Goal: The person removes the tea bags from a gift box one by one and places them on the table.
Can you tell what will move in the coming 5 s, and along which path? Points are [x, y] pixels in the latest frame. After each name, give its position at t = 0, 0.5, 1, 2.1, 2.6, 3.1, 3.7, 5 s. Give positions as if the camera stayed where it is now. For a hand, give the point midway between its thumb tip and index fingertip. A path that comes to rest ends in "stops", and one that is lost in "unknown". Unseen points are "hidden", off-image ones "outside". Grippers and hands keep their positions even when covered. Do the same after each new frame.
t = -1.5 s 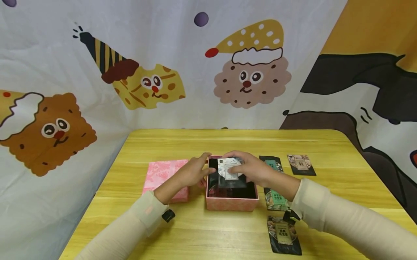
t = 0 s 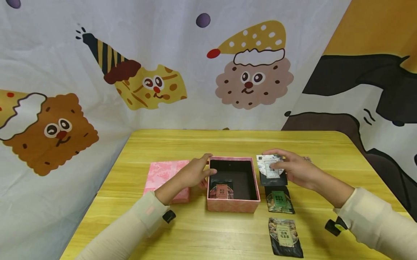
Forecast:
white and black tea bag: [272, 170] [287, 173] [298, 181] [313, 201] [312, 196] stops
right hand: [267, 161] [282, 164] [295, 172] [312, 192] [311, 184] [287, 167] [265, 158] [227, 163]

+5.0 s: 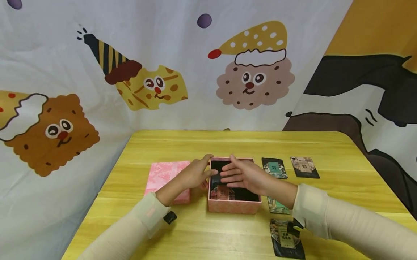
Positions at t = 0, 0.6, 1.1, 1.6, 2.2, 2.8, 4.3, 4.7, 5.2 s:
red and black tea bag: [222, 192] [222, 192] [222, 192] [221, 191] [222, 190] [223, 188] [261, 182] [283, 193] [304, 210]
right hand: [228, 163] [221, 171] [223, 188] [223, 189] [220, 188] [220, 180] [256, 169] [277, 179] [297, 197]

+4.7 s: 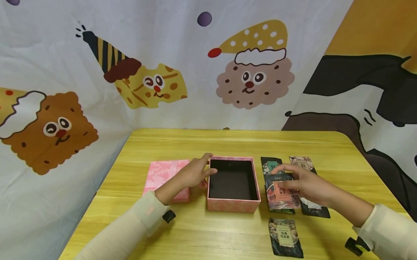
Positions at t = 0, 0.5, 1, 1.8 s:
red and black tea bag: [282, 192] [303, 209] [322, 226] [325, 238]
right hand: [276, 178] [296, 196] [314, 214] [316, 228]

